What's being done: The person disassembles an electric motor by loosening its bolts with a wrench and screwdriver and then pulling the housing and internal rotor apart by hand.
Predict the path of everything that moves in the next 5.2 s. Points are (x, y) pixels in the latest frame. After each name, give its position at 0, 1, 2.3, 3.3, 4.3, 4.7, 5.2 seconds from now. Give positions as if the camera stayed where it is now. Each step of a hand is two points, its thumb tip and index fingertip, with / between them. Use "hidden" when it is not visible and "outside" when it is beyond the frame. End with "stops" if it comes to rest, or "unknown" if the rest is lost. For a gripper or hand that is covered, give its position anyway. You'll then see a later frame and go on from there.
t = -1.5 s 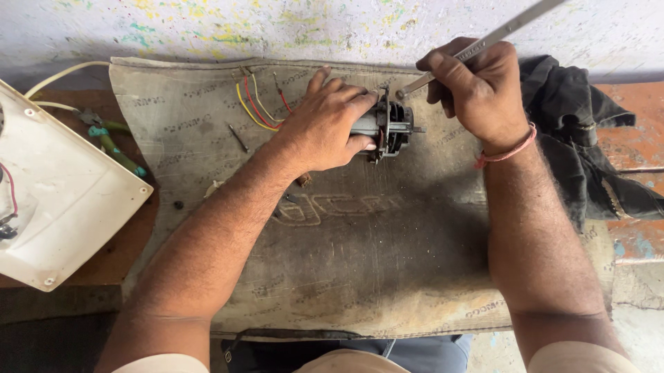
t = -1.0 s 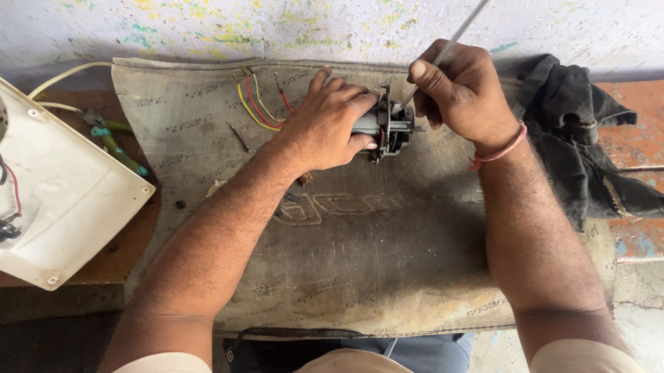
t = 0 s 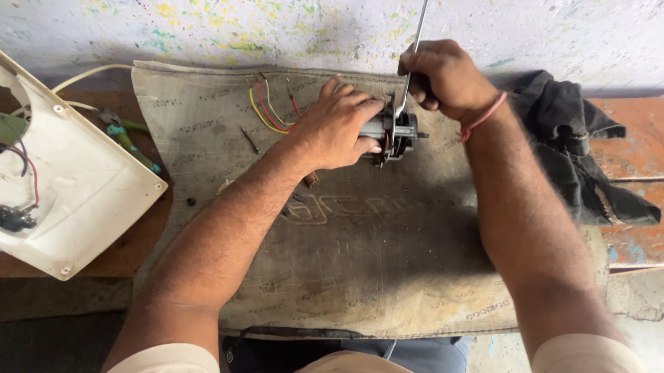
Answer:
silver ring wrench: (416, 46) (454, 69) (376, 178) hidden hidden hidden hidden
left hand: (378, 152)/(381, 103) (373, 151)/(376, 106) (367, 151)/(378, 103) (367, 116)/(363, 113) (372, 116)/(366, 111) (370, 112)/(366, 109) (369, 110)/(365, 109)
right hand: (407, 57)/(404, 76) (412, 110)/(422, 126) (380, 153)/(373, 151) (397, 117)/(395, 110) (396, 113)/(395, 110) (404, 107)/(403, 104) (399, 112)/(400, 106)

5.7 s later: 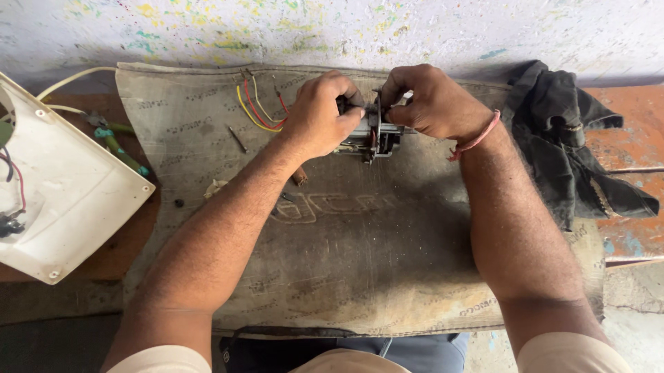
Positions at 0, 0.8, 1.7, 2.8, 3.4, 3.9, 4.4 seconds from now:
left hand: (359, 111)/(351, 104) (358, 109)/(350, 105) (359, 111)/(351, 107) (357, 112)/(350, 109) (357, 111)/(352, 107) (357, 94)/(356, 58) (243, 101)/(248, 99)
right hand: (387, 117)/(385, 104) (385, 109)/(385, 101) (389, 111)/(387, 97) (387, 113)/(387, 100) (395, 119)/(395, 108) (405, 76)/(412, 71) (376, 155)/(371, 66)

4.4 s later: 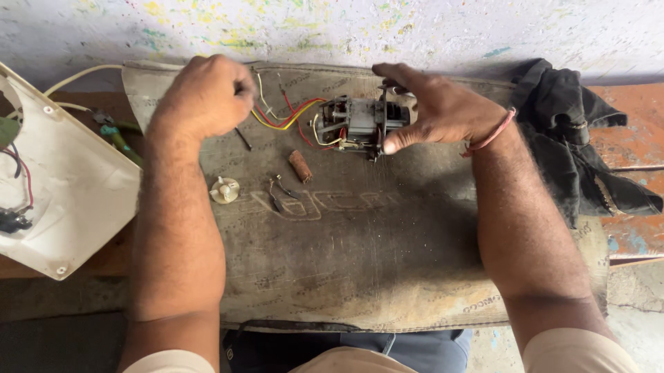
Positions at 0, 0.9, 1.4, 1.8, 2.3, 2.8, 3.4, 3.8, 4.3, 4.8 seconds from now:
motor stator housing with coloured wires: (349, 122) (355, 122) (358, 121) (355, 119) (353, 117) (344, 113) (313, 108) (316, 121) (318, 124) (304, 120)
motor rotor with end bracket: (387, 122) (391, 123) (389, 122) (391, 121) (389, 122) (402, 118) (437, 110) (444, 114) (437, 114) (438, 107)
left hand: (250, 97)/(256, 95) (365, 140)/(369, 71) (369, 161)/(364, 92) (374, 152)/(366, 93) (368, 151)/(361, 100) (367, 150)/(359, 96) (331, 142)/(323, 92) (334, 157)/(328, 94) (341, 158)/(344, 89) (372, 125)/(368, 109)
right hand: (384, 151)/(380, 62) (378, 174)/(383, 71) (377, 172)/(372, 78) (378, 171)/(372, 80) (376, 171)/(378, 88) (393, 164)/(398, 84) (438, 150)/(429, 77) (465, 150)/(427, 86) (457, 144)/(424, 82) (455, 138)/(429, 77)

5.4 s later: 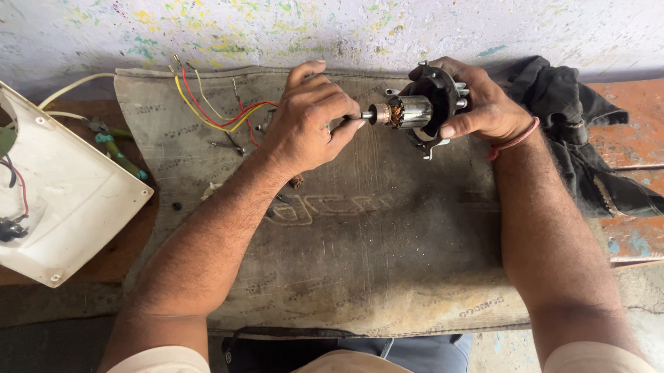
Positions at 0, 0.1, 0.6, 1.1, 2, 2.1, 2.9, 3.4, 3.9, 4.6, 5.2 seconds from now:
motor rotor with end bracket: (424, 109) (425, 109) (435, 95) (438, 93) (410, 121) (409, 122) (394, 117) (326, 68) (342, 87) (346, 91) (385, 117)
rolled piece of brown sandpaper: (296, 180) (296, 180) (296, 180) (296, 180) (296, 180) (296, 180) (296, 180) (296, 180) (289, 184) (372, 152) (431, 129)
left hand: (360, 120)/(352, 118) (358, 120)/(351, 118) (349, 166)/(350, 164) (347, 165)/(340, 172) (388, 157)/(390, 111) (386, 153)/(388, 109) (380, 143)/(373, 99) (336, 90)/(321, 50) (346, 103)/(325, 56) (350, 106)/(326, 58) (379, 122)/(370, 80)
right hand: (442, 139)/(415, 80) (442, 140)/(414, 78) (452, 123)/(431, 60) (454, 123)/(436, 62) (420, 169)/(399, 94) (418, 171)/(398, 95) (430, 161)/(430, 84) (346, 204)/(353, 196) (310, 204)/(293, 189) (307, 206)/(305, 195) (446, 123)/(436, 118)

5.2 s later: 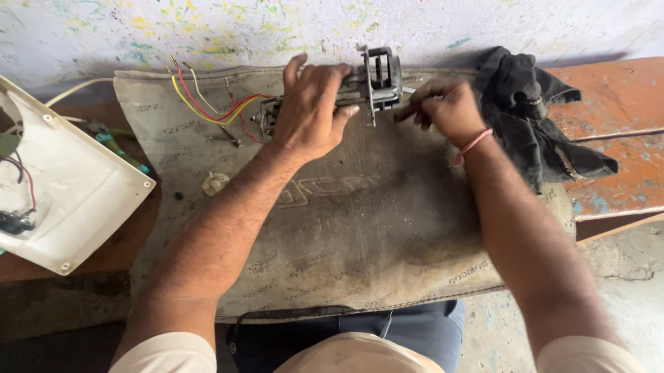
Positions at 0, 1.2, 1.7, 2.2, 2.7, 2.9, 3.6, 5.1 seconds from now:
motor rotor with end bracket: (363, 87) (377, 117) (381, 116) (392, 100) (392, 100) (392, 100) (392, 100) (379, 115)
rolled piece of brown sandpaper: (407, 110) (428, 106) (438, 93) (430, 104) (409, 123) (408, 122) (405, 136) (413, 106)
left hand: (360, 105)/(349, 66) (372, 137)/(358, 105) (371, 142)/(365, 111) (385, 119)/(384, 96) (403, 130)/(402, 117) (401, 130)/(395, 124) (394, 131)/(397, 132) (371, 135)/(367, 102)
right hand: (420, 106)/(411, 103) (427, 112)/(426, 99) (441, 92)/(448, 86) (439, 97)/(445, 87) (418, 116)/(422, 110) (415, 114)/(420, 109) (424, 115)/(415, 125) (411, 113)/(411, 103)

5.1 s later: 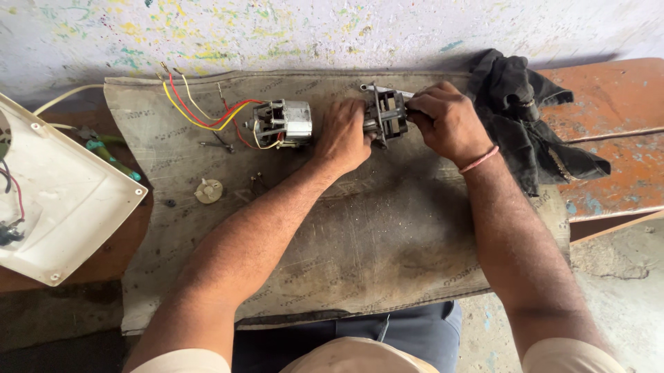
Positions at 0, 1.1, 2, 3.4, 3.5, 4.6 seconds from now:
motor rotor with end bracket: (378, 118) (382, 97) (351, 67) (355, 65) (354, 67) (353, 72)
left hand: (368, 137)/(364, 104) (378, 97)/(364, 58) (350, 90)/(338, 9) (362, 65)/(337, 56) (360, 67)/(340, 54) (364, 77)/(343, 52)
right hand: (409, 116)/(409, 106) (429, 113)/(429, 115) (401, 100)/(392, 108) (390, 99)/(387, 88) (384, 109)/(380, 102) (382, 110)/(379, 107)

